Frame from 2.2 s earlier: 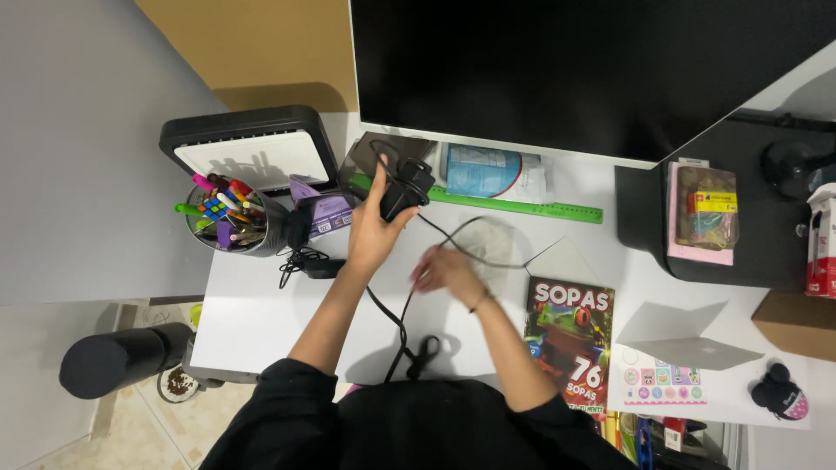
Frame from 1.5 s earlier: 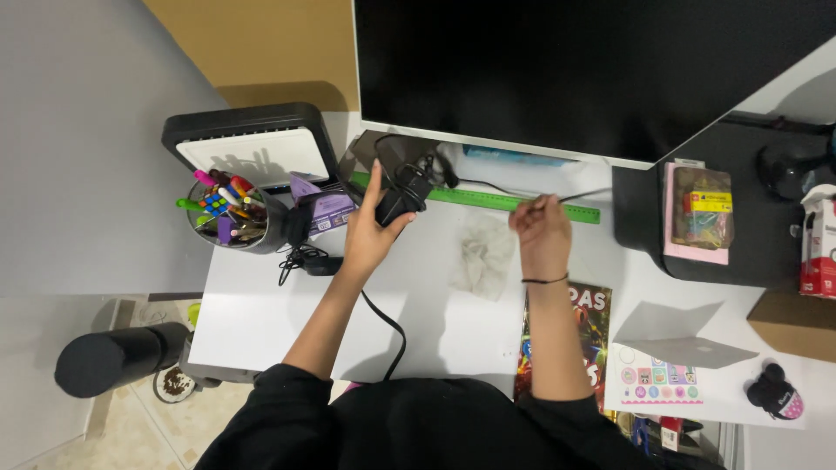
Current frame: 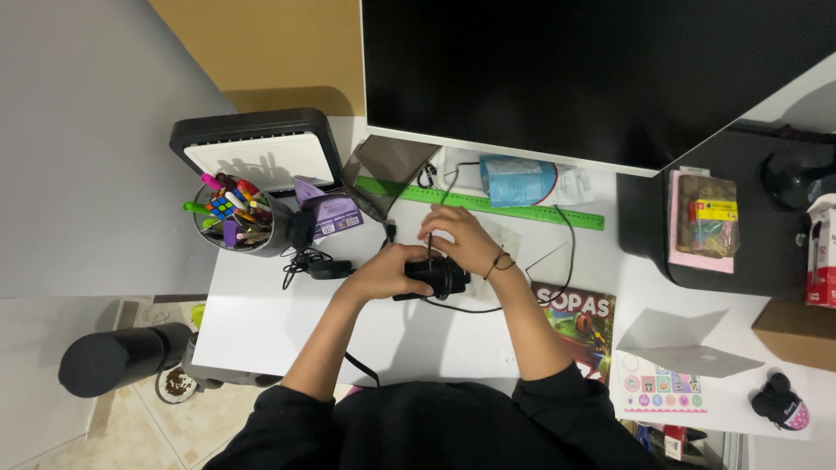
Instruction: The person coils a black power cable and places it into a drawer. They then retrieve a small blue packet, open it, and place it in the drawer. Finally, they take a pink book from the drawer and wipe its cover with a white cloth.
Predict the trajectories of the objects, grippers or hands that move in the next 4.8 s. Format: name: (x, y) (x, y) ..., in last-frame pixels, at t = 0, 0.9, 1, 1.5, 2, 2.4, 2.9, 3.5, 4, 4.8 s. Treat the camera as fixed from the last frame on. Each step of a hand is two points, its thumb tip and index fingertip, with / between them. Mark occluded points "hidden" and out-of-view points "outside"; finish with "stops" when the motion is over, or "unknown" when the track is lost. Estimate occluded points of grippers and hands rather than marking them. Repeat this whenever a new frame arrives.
black power adapter with cable: (434, 277) (410, 209) (419, 220) (451, 288) (430, 228) (414, 223) (443, 282) (445, 240) (438, 234) (440, 228)
blue wipes packet: (525, 181) (524, 238) (536, 239) (580, 227) stops
left hand: (431, 294)/(437, 267) (417, 228)/(407, 189) (425, 239)/(421, 198) (446, 303)/(464, 266) (437, 248)/(434, 198) (420, 245)/(403, 207) (435, 296)/(446, 261) (441, 259)/(427, 218) (434, 259)/(422, 223) (431, 251)/(426, 222)
right hand: (426, 241)/(421, 236) (433, 280)/(435, 276) (436, 271)/(437, 268) (439, 245)/(439, 240) (438, 258)/(425, 287) (427, 298)/(442, 315) (447, 260)/(447, 245) (430, 260)/(419, 267) (454, 304)/(451, 284) (490, 295)/(487, 278)

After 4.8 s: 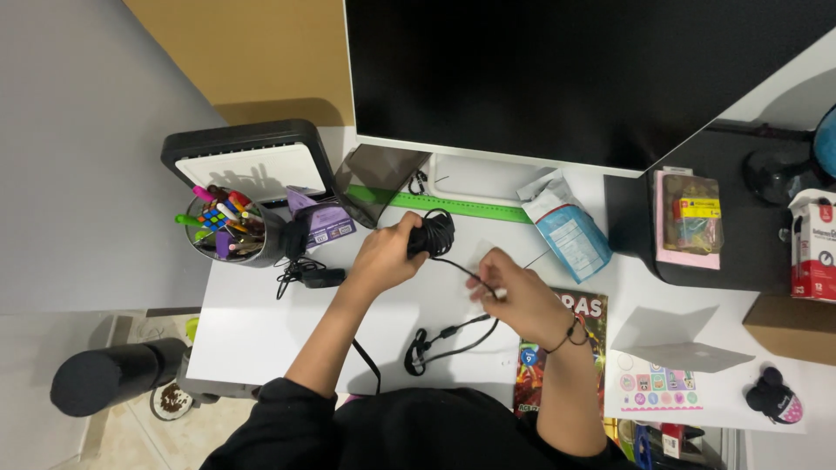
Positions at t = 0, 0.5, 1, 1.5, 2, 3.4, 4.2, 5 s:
black power adapter with cable: (430, 235) (438, 279) (434, 261) (400, 218) (414, 238) (437, 292) (421, 244) (411, 231)
left hand: (422, 258)/(417, 229) (429, 293)/(435, 266) (426, 278)/(427, 223) (402, 232)/(391, 195) (409, 258)/(404, 209) (427, 317)/(452, 284) (408, 261)/(399, 207) (404, 254)/(400, 217)
right hand: (481, 300)/(477, 283) (451, 233)/(450, 241) (409, 283)/(409, 271) (471, 261)/(461, 259) (454, 280)/(455, 288) (409, 276)/(416, 224) (472, 256)/(476, 273) (456, 344)/(459, 362)

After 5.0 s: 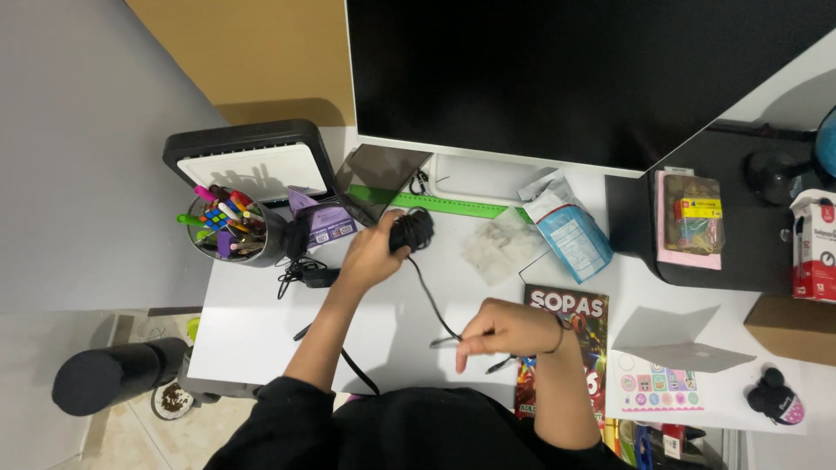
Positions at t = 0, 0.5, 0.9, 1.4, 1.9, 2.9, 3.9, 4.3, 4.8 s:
black power adapter with cable: (411, 231) (440, 291) (422, 238) (399, 217) (443, 275) (448, 291) (417, 247) (429, 261) (407, 227)
left hand: (405, 254)/(401, 218) (428, 305)/(443, 272) (418, 259)/(410, 207) (397, 239)/(383, 203) (432, 291)/(448, 252) (428, 309)/(456, 259) (403, 265)/(411, 221) (420, 278)/(411, 244) (403, 248)/(395, 211)
right hand: (457, 344)/(460, 363) (477, 216)/(473, 221) (446, 274)/(446, 284) (470, 289)/(472, 288) (457, 255)/(451, 245) (469, 214)/(459, 241) (471, 244)/(468, 217) (443, 265)/(436, 241) (440, 301)/(435, 285)

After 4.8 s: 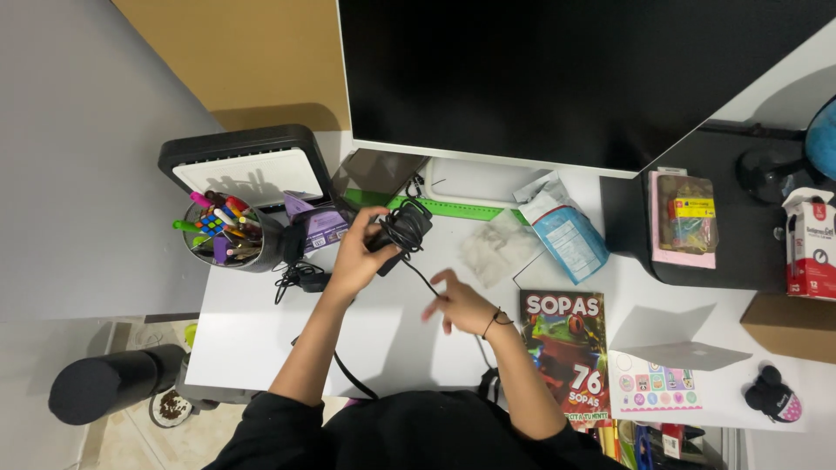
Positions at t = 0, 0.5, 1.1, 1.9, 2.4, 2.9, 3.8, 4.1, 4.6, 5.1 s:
black power adapter with cable: (404, 230) (410, 253) (439, 276) (417, 224) (433, 248) (443, 291) (444, 282) (434, 270) (443, 277) (468, 273)
left hand: (400, 251)/(391, 214) (404, 272)/(406, 237) (428, 303)/(430, 261) (417, 248)/(397, 216) (421, 275)/(422, 232) (438, 317)/(443, 287) (427, 308)/(429, 266) (413, 293)/(418, 258) (415, 292)/(406, 260) (384, 300)/(398, 304)
right hand: (437, 303)/(433, 287) (460, 278)/(459, 286) (439, 251)/(444, 249) (430, 304)/(422, 287) (436, 264)/(426, 266) (423, 275)/(438, 280) (449, 252)/(424, 263) (483, 245)/(440, 259) (448, 274)/(444, 272) (480, 270)/(474, 274)

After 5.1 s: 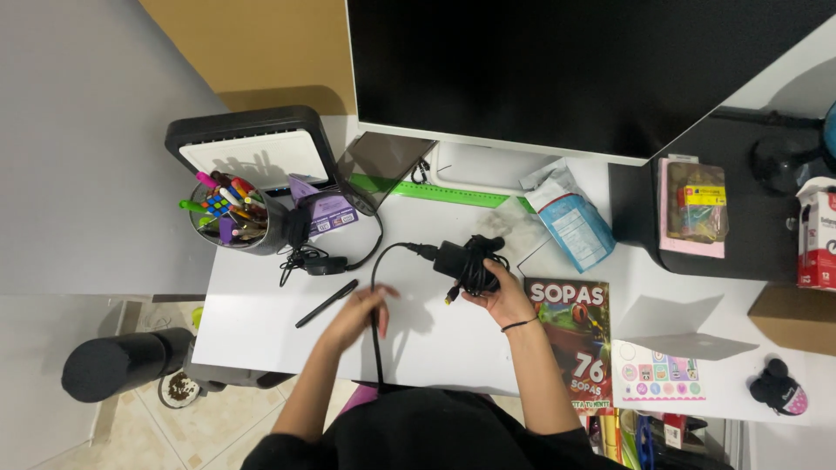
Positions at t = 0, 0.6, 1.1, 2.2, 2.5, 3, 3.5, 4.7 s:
black power adapter with cable: (470, 264) (488, 264) (464, 261) (454, 305) (454, 325) (472, 261) (486, 248) (473, 301)
left hand: (386, 288)/(400, 293) (367, 288)/(366, 277) (438, 283)/(438, 278) (432, 296)/(443, 277) (431, 292)/(435, 277) (424, 279)/(430, 294) (429, 314)/(427, 313) (442, 282)/(434, 297)
right hand: (483, 260)/(477, 264) (508, 258)/(490, 266) (489, 259)/(467, 262) (464, 321)/(460, 289) (465, 336)/(451, 320) (500, 262)/(483, 263) (489, 247)/(497, 246) (502, 293)/(492, 274)

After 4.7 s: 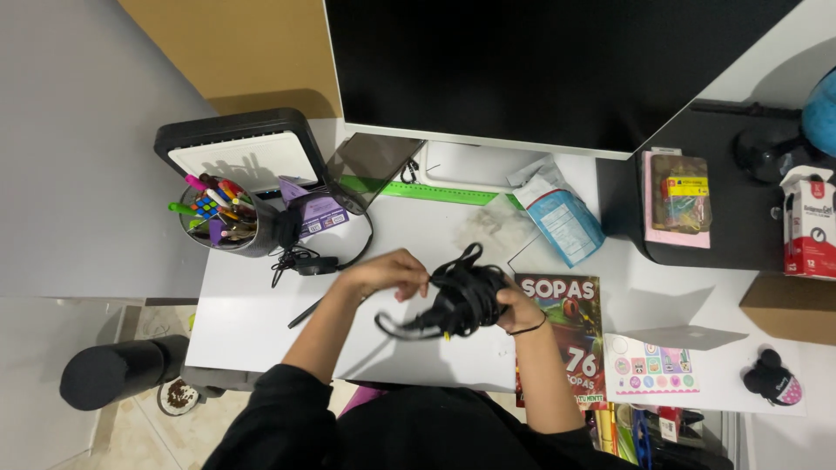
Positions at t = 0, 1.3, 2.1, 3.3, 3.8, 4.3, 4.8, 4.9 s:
black power adapter with cable: (464, 296) (449, 282) (447, 265) (478, 370) outside outside outside outside
left hand: (431, 278)/(424, 293) (437, 262)/(430, 257) (418, 276)/(426, 273) (484, 378)/(475, 338) outside/(564, 449) outside/(575, 437) outside/(618, 464) outside/(627, 469)
right hand: (492, 289)/(483, 270) (451, 288)/(456, 270) (468, 270)/(459, 262) (523, 374)/(510, 362) outside outside outside/(640, 457) outside/(647, 457)

